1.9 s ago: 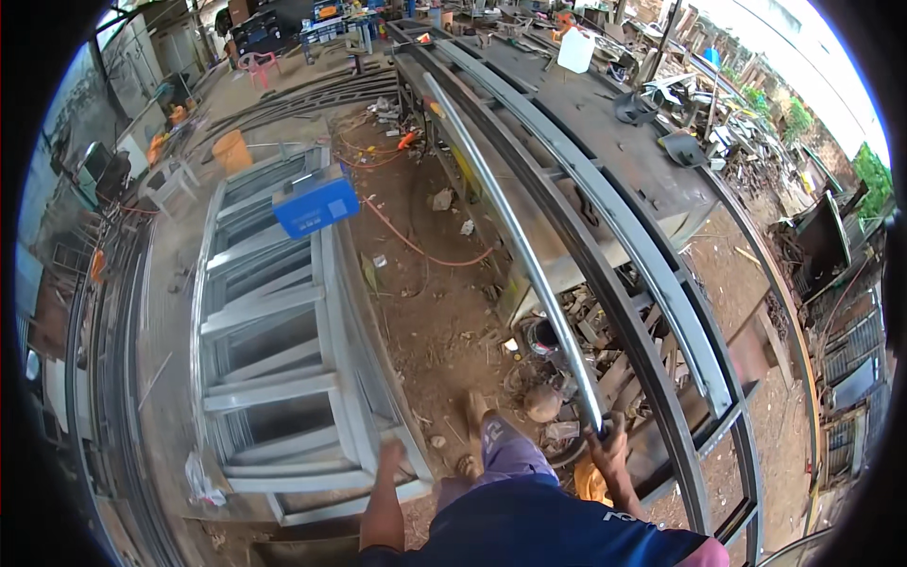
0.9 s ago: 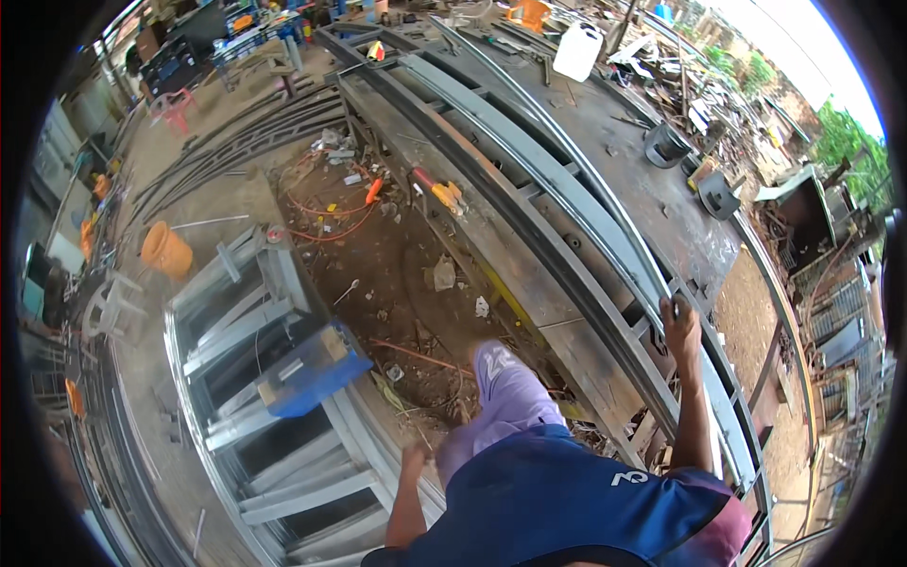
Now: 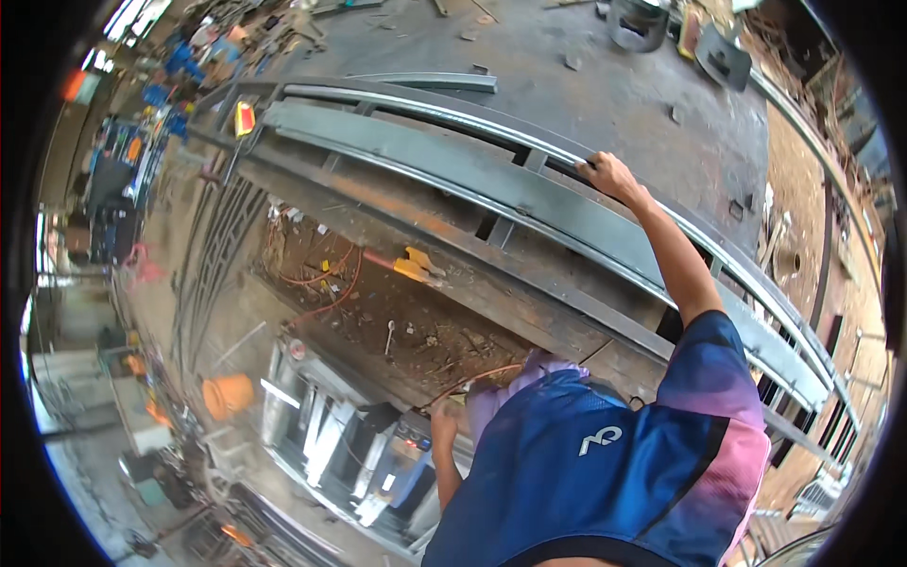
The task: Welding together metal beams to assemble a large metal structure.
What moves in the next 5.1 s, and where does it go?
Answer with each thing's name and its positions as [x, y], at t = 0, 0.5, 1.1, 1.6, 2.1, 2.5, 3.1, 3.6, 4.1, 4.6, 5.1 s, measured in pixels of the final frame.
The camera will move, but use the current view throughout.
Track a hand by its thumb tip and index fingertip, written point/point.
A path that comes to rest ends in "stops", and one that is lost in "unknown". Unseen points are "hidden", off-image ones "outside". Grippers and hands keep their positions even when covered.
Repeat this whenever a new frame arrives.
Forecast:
long shiny metal pipe: [560, 156] [539, 164] [595, 180] [582, 195] [590, 199] [547, 180] [549, 179] [580, 190] [571, 184] [576, 188] [582, 183]
left hand: [455, 410]/[453, 407] [437, 324]/[435, 317] [462, 134]/[464, 130] [471, 139]/[467, 140] [481, 143]/[474, 146] [489, 146]/[483, 151] [500, 149]/[492, 154] [537, 163]/[524, 166] [509, 152]/[495, 154] [519, 154]/[505, 156] [527, 154]/[516, 155]
right hand: [577, 165]/[589, 170] [558, 169]/[564, 178] [601, 186]/[602, 186] [598, 198]/[596, 199] [607, 198]/[609, 206] [627, 210]/[630, 213] [635, 215]/[642, 217] [670, 234]/[674, 237] [675, 238]/[677, 240] [682, 241]/[685, 244] [690, 237]/[692, 247]

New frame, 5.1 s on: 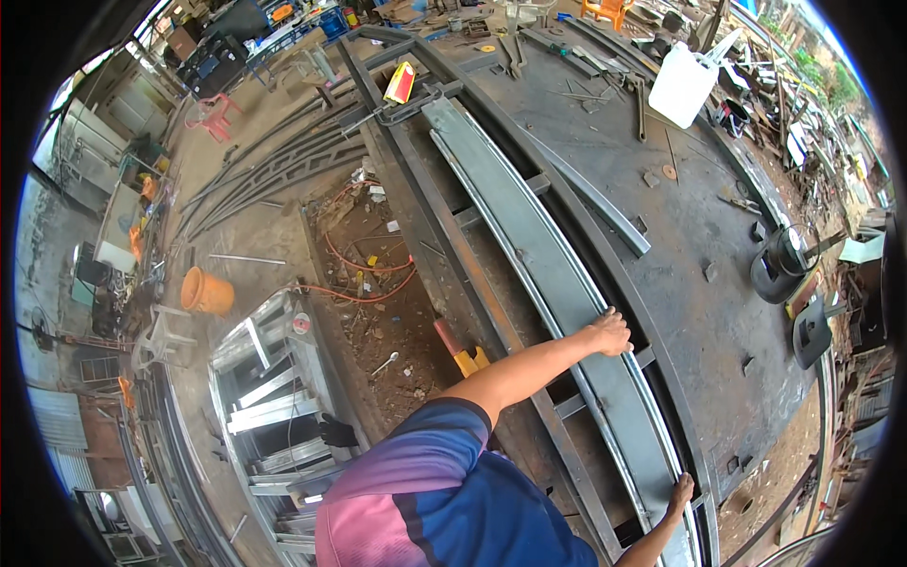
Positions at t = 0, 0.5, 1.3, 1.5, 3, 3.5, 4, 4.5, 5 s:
long shiny metal pipe: [645, 388] [645, 388] [651, 407] [660, 425] [665, 447] [656, 409] [655, 408] [639, 378] [619, 352]
left hand: [629, 351]/[618, 339] [630, 347]/[619, 336] [603, 463]/[633, 441] [590, 497]/[626, 478] [612, 466]/[667, 441] [614, 467]/[663, 440] [583, 412]/[594, 375] [390, 210]/[387, 198] [359, 131]/[352, 115]
right hand: [685, 471]/[680, 476] [684, 467]/[682, 470] [676, 452]/[676, 453] [676, 455]/[674, 457] [663, 459]/[669, 457] [659, 458]/[672, 444] [675, 462]/[678, 454] [684, 485]/[687, 473] [656, 486]/[661, 472]

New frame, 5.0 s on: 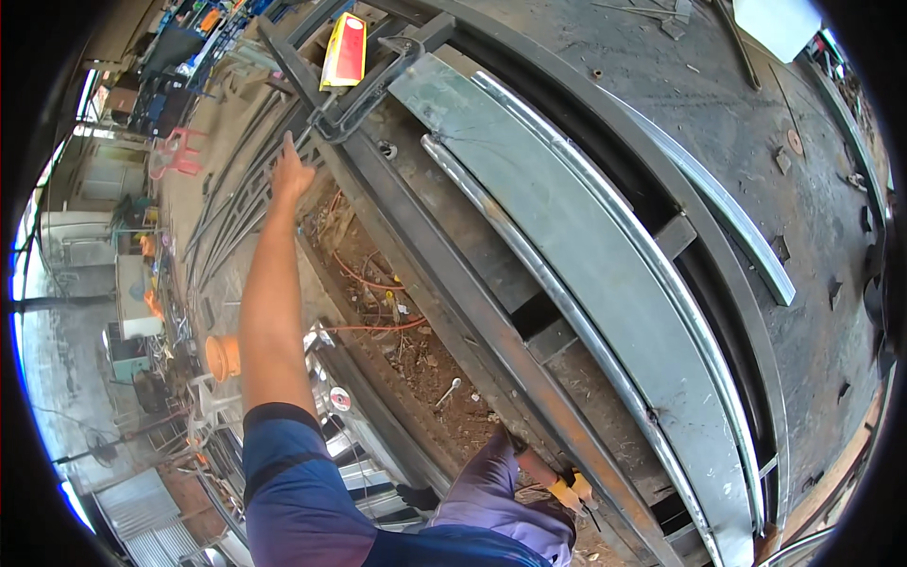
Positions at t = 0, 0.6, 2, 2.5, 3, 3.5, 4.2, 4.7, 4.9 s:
long shiny metal pipe: [716, 361] [724, 417] [757, 509] stops
black C-clamp: [357, 108] [357, 112] [736, 564] outside [731, 554] [726, 544] [731, 541] [732, 527] [733, 533]
left hand: [308, 158]/[288, 137] [306, 202]/[289, 200] outside outside outside [668, 566]/outside outside outside/[632, 566] outside
right hand: [737, 523]/[745, 508] [753, 535]/[763, 521] [752, 510]/[753, 500] [752, 511]/[754, 500] [754, 511]/[758, 498] [763, 512]/[757, 501] [768, 506]/[772, 492] stops

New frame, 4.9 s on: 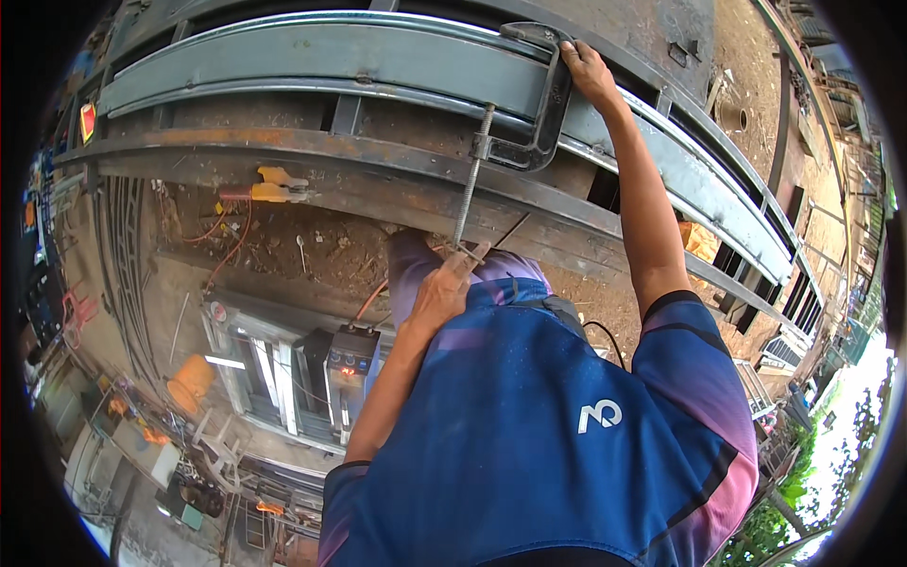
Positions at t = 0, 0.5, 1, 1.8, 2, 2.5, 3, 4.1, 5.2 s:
left hand: [471, 279]/[483, 245] [456, 264]/[441, 230] [465, 260]/[455, 223] [475, 277]/[463, 237] [476, 269]/[470, 231] [478, 291]/[461, 245] [468, 289]/[460, 247] [457, 288]/[441, 246] [463, 214]/[465, 221]
right hand: [561, 43]/[567, 51] [567, 42]/[573, 49] [572, 40]/[573, 49] [579, 43]/[579, 48] [583, 44]/[584, 46] [573, 41]/[576, 49] [568, 45]/[573, 53] [566, 43]/[571, 53] [561, 45]/[568, 49]

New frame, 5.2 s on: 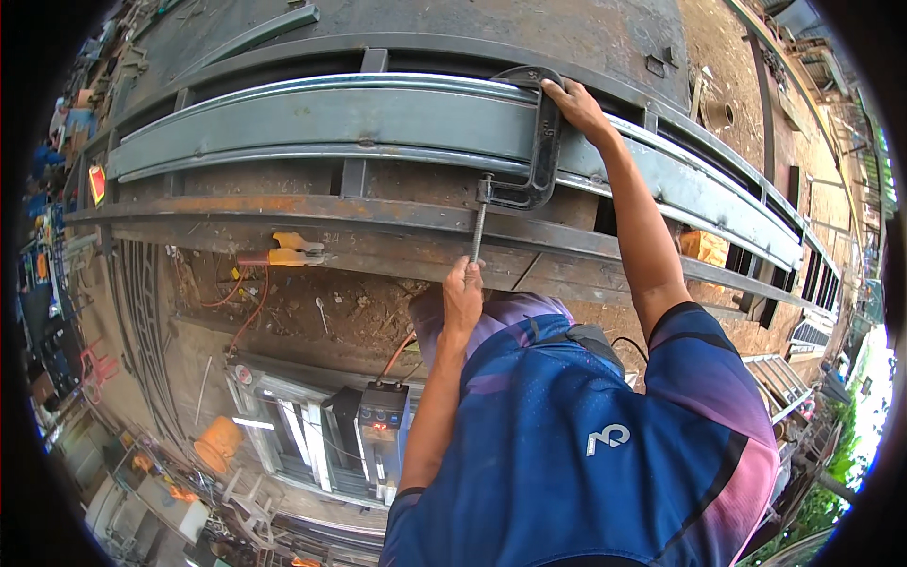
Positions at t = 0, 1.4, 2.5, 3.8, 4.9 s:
black C-clamp: [543, 145] [563, 151] stops
left hand: [476, 262]/[479, 269] [497, 270]/[494, 272] [480, 306]/[479, 283] [513, 322]/[514, 290] [466, 290]/[493, 297]
right hand: [545, 83]/[553, 85] [539, 78]/[562, 78] stops

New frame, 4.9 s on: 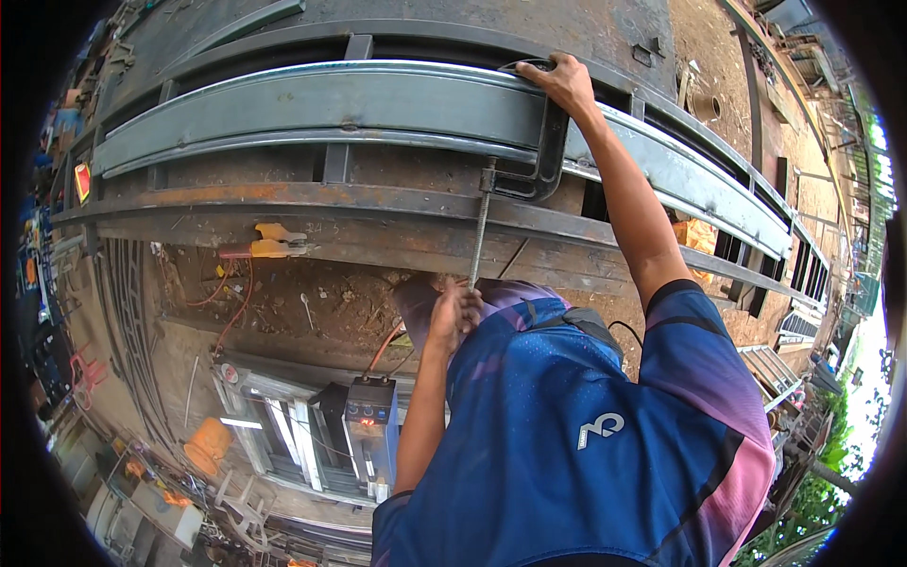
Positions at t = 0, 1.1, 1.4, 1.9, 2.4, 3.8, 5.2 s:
long shiny metal pipe: [475, 71] [475, 71] [475, 71] [475, 71] [475, 71] [484, 98] [472, 103]
left hand: [451, 279]/[479, 286] [464, 281]/[480, 279] [480, 287]/[460, 273] [489, 288]/[470, 259] [476, 285]/[462, 280] [472, 92]/[447, 97] [439, 96]/[428, 98]
right hand: [517, 67]/[548, 65] [512, 67]/[543, 67] [515, 69]/[544, 69] [515, 70]/[543, 71] [512, 70]/[541, 72] [552, 109]/[552, 110] [534, 106]/[528, 109]

